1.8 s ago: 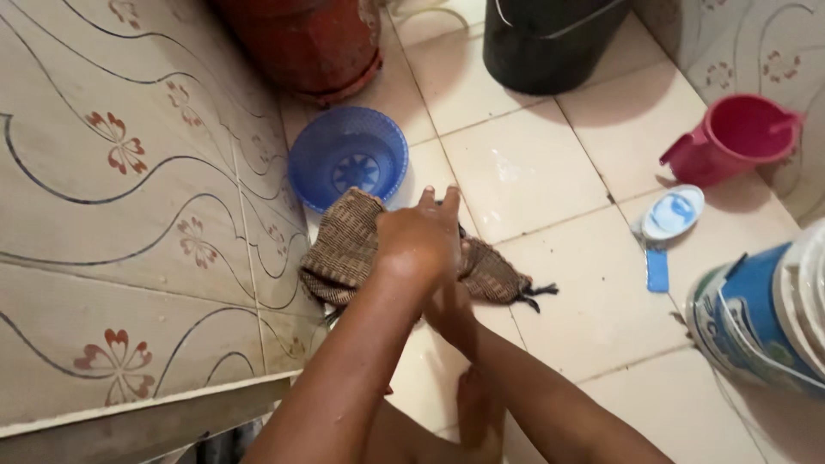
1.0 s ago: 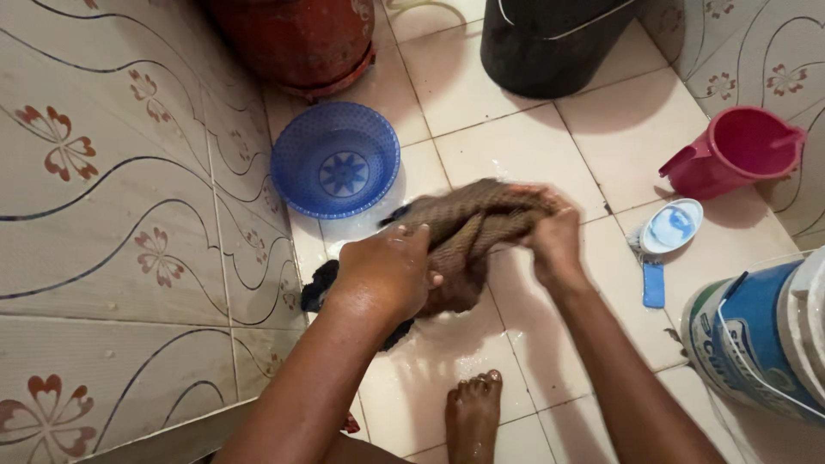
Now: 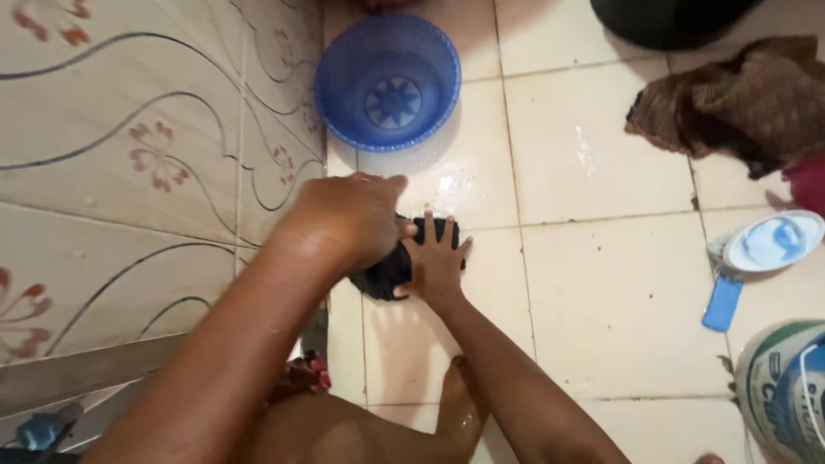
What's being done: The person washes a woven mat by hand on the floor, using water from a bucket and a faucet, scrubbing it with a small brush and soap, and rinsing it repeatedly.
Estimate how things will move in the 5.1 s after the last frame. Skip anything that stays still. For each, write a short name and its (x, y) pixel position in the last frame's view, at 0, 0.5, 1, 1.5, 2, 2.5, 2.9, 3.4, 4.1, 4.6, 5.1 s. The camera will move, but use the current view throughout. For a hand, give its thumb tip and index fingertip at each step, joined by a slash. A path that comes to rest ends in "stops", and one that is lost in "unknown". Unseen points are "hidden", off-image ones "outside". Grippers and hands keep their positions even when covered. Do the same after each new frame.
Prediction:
black cloth: (393, 262) (501, 233) (774, 154) (722, 144) stops
left hand: (413, 228)/(401, 185) (414, 230)/(401, 189) (451, 251)/(441, 203) (495, 311)/(496, 257) outside outside outside outside outside outside outside
right hand: (396, 295)/(405, 232) (510, 247)/(529, 233) outside outside outside (720, 380)/(728, 356) outside (717, 390)/(716, 372) outside outside (714, 385)/(716, 357)

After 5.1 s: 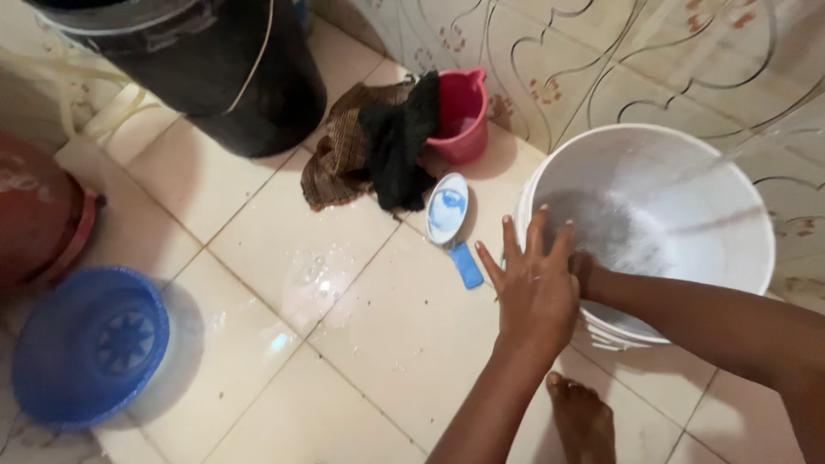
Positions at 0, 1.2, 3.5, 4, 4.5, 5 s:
tan woven mat with black tassels: hidden (610, 236) (265, 318) (333, 337) (309, 279) (316, 280)
left hand: (566, 280)/(570, 227) (569, 273)/(573, 226) outside/(32, 409) outside/(176, 451) (314, 400)/(250, 410) (293, 375)/(276, 382)
right hand: (544, 285)/(530, 264) (631, 234)/(585, 208) (359, 202)/(348, 174) (393, 165)/(369, 155) (422, 258)/(402, 231) (467, 247)/(455, 224)

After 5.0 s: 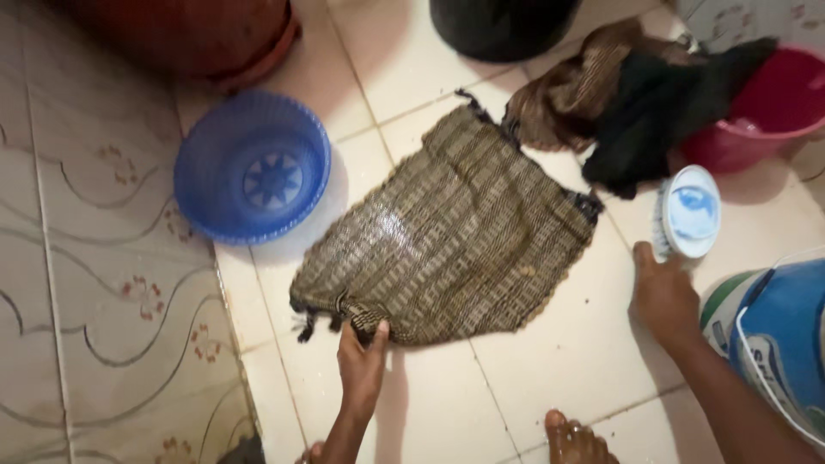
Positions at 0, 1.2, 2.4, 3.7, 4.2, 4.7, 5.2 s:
tan woven mat with black tassels: (449, 232) (453, 272) (459, 275) (448, 286) stops
blue soap bar: hidden (630, 213) hidden (511, 235) (497, 202) (554, 198) (646, 369)
left hand: (386, 322)/(360, 316) (337, 334)/(345, 350) (428, 445)/(358, 361) (431, 436)/(359, 356) (425, 437)/(353, 358) (431, 442)/(360, 359) (432, 434)/(355, 357)
right hand: (644, 282)/(643, 249) (609, 234)/(622, 215) (453, 294)/(429, 273) (553, 252)/(571, 225) (481, 224)/(481, 191) (559, 210)/(552, 179) (598, 284)/(588, 266)

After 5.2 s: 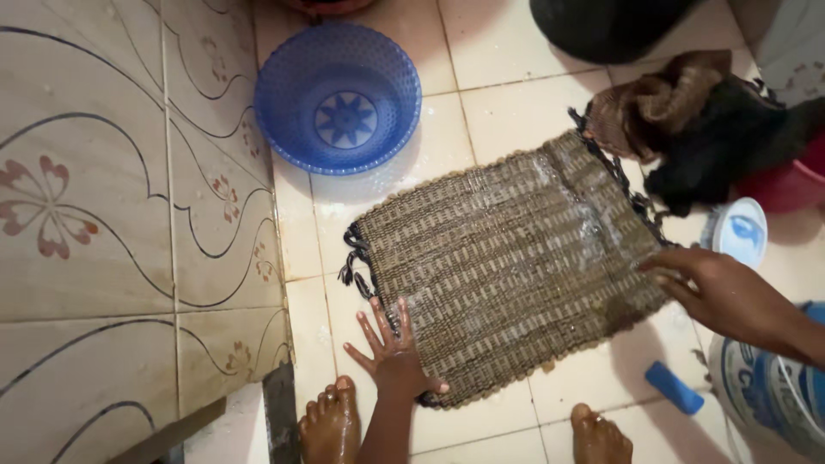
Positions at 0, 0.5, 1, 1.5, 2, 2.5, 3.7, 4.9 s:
tan woven mat with black tassels: (505, 268) (505, 268) (539, 275) (538, 281) (539, 278) (531, 284) (532, 285) (499, 356)
left hand: (457, 387)/(399, 302) (437, 355)/(416, 302) (494, 416)/(468, 405) (479, 259)/(465, 230) (430, 263)/(424, 256) (428, 272)/(419, 272) (423, 273)/(415, 273) (509, 304)/(524, 237)
right hand: (655, 285)/(645, 269) (437, 309)/(425, 279) (414, 321)/(396, 287) (566, 266)/(590, 236) (430, 256)/(435, 222) (475, 316)/(490, 277) (439, 268)/(431, 235) (557, 251)/(541, 260)

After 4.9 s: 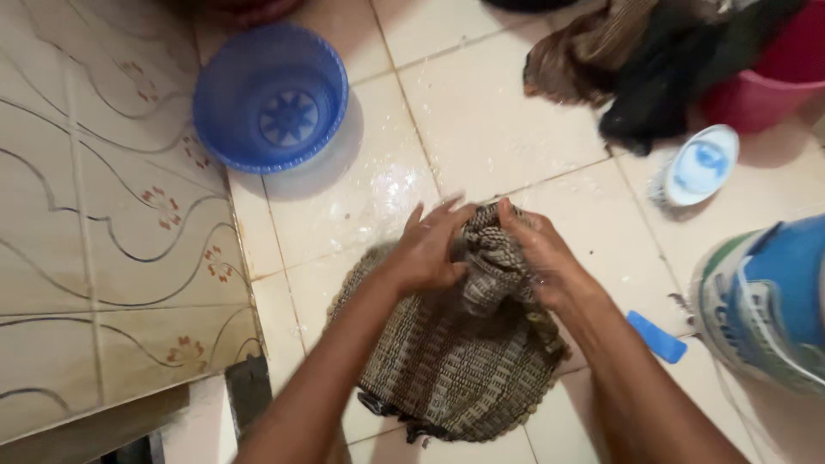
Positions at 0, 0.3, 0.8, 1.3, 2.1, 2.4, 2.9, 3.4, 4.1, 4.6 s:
tan woven mat with black tassels: (462, 322) (532, 218) (545, 199) (492, 280) (490, 269) (490, 265) (495, 258) (484, 246) (464, 287) (455, 306)
left hand: (465, 268)/(470, 198) (429, 177)/(441, 126) (378, 264)/(411, 246) (455, 386)/(398, 300) (456, 370)/(394, 290) (456, 372)/(391, 295) (457, 367)/(390, 290) (435, 311)/(384, 283) (459, 155)/(463, 182) (460, 202)/(453, 203)
right hand: (503, 206)/(495, 219) outside/(603, 45) (556, 289)/(546, 249) (453, 336)/(444, 299) (492, 263)/(478, 240) (524, 230)/(548, 199) (513, 162)/(537, 133) (542, 163)/(568, 149) (498, 164)/(503, 166) (479, 209)/(486, 206)

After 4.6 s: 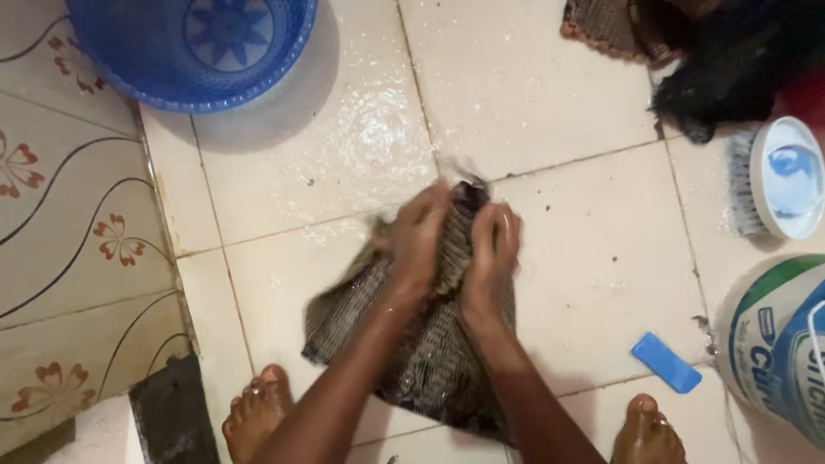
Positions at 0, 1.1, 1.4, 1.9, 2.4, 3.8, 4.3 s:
tan woven mat with black tassels: (425, 322) (451, 228) (450, 241) (434, 259) (437, 240) (401, 289) (318, 276)
left hand: (452, 187)/(442, 181) (409, 191)/(387, 174) (445, 170)/(438, 201) (426, 298)/(410, 237) (409, 206)/(393, 191) (355, 340)/(316, 254) (244, 242)/(232, 186)
right hand: (478, 204)/(488, 196) (508, 179)/(557, 149) (483, 161)/(460, 207) (437, 285)/(463, 237) (450, 197)/(469, 185) (514, 246)/(443, 245) (429, 228)/(343, 224)

